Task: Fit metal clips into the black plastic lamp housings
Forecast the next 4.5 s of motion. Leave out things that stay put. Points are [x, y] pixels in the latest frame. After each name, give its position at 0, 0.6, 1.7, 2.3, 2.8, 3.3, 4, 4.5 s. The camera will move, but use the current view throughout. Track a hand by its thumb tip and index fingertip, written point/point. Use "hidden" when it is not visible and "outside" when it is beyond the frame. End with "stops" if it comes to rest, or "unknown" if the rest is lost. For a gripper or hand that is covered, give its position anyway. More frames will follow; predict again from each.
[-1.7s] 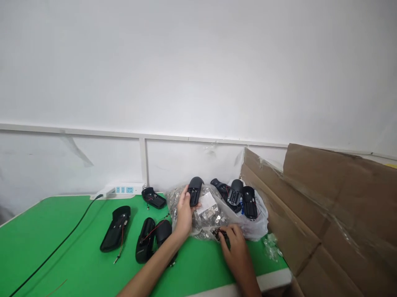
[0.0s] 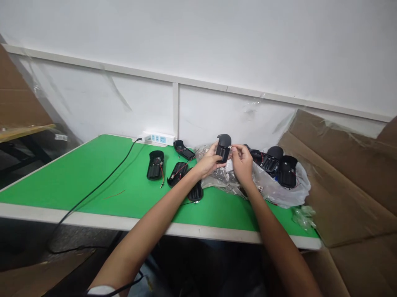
black plastic lamp housing: [223, 148] [222, 146] [212, 143] [213, 143] [215, 143] [214, 143] [215, 143] [222, 145]
small metal clip with wire: [231, 148] [220, 157] [212, 162] [214, 160] [215, 161] [213, 159] [215, 162] [217, 161]
left hand: [224, 159]/[222, 140] [218, 152]/[219, 144] [204, 142]/[210, 143] [205, 142]/[210, 144] [207, 142]/[213, 144] [205, 142]/[211, 144] [206, 143]/[213, 144] [211, 147]/[218, 147]
right hand: [234, 147]/[232, 147] [221, 156]/[223, 154] [212, 158]/[215, 158] [212, 158]/[217, 160] [214, 158]/[217, 158] [212, 159]/[217, 160] [217, 161]/[219, 159] [217, 160]/[220, 160]

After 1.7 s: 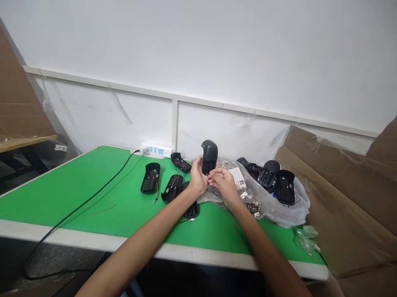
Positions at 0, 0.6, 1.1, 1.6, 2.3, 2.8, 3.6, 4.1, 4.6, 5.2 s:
black plastic lamp housing: [209, 157] [209, 157] [211, 157] [210, 157] [211, 157] [218, 159] [216, 157] [214, 155] [217, 156] [221, 159]
left hand: [201, 155]/[207, 157] [202, 156]/[207, 158] [203, 156]/[209, 157] [202, 156]/[207, 158] [202, 157]/[210, 158] [207, 161]/[215, 162] [204, 158]/[214, 159] [202, 156]/[211, 157] [206, 157]/[214, 158] [208, 159]/[217, 161]

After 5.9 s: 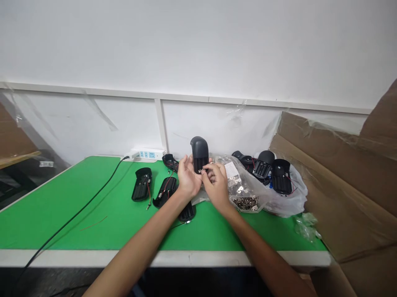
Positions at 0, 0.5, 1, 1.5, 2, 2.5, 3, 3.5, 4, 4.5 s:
black plastic lamp housing: [200, 154] [201, 155] [202, 156] [201, 155] [200, 157] [208, 158] [212, 160] [212, 162] [211, 156] [210, 172]
left hand: [187, 154]/[198, 154] [188, 153]/[201, 152] [189, 151]/[202, 152] [188, 153]/[200, 154] [195, 153]/[202, 153] [208, 159]/[205, 150] [204, 159]/[208, 153] [205, 159]/[208, 154] [206, 156]/[202, 152] [201, 152]/[201, 159]
right hand: [203, 172]/[203, 168] [203, 175]/[198, 173] [203, 175]/[198, 173] [203, 175]/[198, 172] [204, 175]/[196, 168] [209, 170]/[205, 164] [209, 173]/[205, 171] [207, 173]/[202, 171] [211, 169]/[211, 160] [224, 163]/[224, 154]

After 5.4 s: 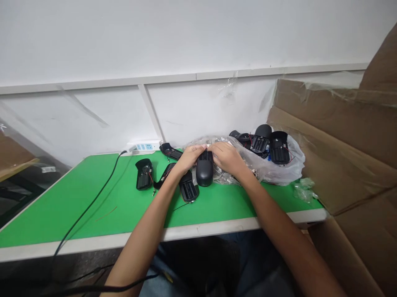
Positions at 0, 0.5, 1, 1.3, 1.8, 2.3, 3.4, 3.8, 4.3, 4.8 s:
black plastic lamp housing: [205, 167] [202, 168] [203, 169] [203, 169] [203, 171] [203, 171] [216, 145] [225, 138] [227, 136] [223, 137]
small metal clip with wire: hidden hidden hidden hidden hidden hidden [200, 142] [210, 146] hidden hidden
left hand: [209, 145]/[204, 156] [207, 146]/[203, 156] [208, 149]/[203, 159] [208, 149]/[203, 159] [209, 150]/[203, 160] [208, 149]/[200, 159] [195, 141]/[200, 141] [207, 148]/[206, 148] [192, 141]/[196, 146] unknown
right hand: [213, 153]/[207, 153] [212, 155]/[205, 150] [212, 157]/[207, 155] [212, 156]/[207, 156] [212, 159]/[205, 156] [212, 159]/[206, 158] [208, 153]/[207, 148] [214, 144]/[215, 141] [216, 143]/[218, 142] [214, 145]/[215, 145]

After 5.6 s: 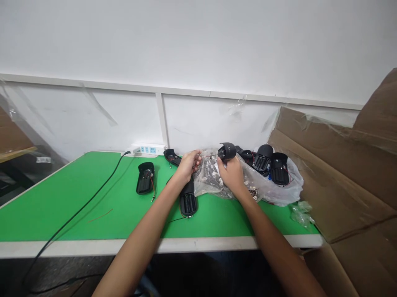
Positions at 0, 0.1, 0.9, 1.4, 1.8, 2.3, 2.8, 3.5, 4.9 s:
black plastic lamp housing: [227, 153] [226, 153] [227, 151] [224, 154] [224, 154] [221, 155] [215, 162] [215, 162] [228, 150]
small metal clip with wire: [202, 154] [201, 155] [198, 159] [192, 161] [190, 164] [190, 164] [191, 165] [191, 167] hidden
left hand: [201, 151]/[201, 154] [198, 151]/[200, 153] [194, 160]/[192, 168] [182, 164]/[189, 162] [182, 166]/[187, 167] [185, 165]/[187, 169] [181, 171]/[180, 175] [188, 167]/[187, 170] [217, 161]/[212, 150]

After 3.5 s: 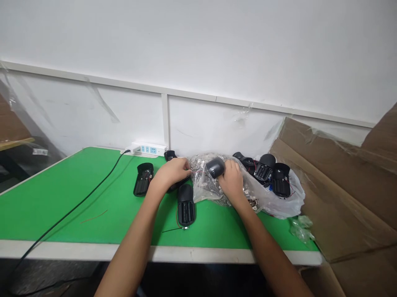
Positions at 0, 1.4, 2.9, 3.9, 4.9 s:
black plastic lamp housing: [216, 167] [231, 157] [210, 163] [228, 151] [276, 155]
left hand: [189, 171]/[188, 174] [219, 168]/[215, 156] [206, 153]/[203, 166] [220, 169]/[219, 156] [201, 163]/[188, 155]
right hand: [222, 170]/[222, 170] [219, 166]/[222, 166] [215, 171]/[215, 166] [227, 162]/[232, 159] [271, 155]/[276, 158]

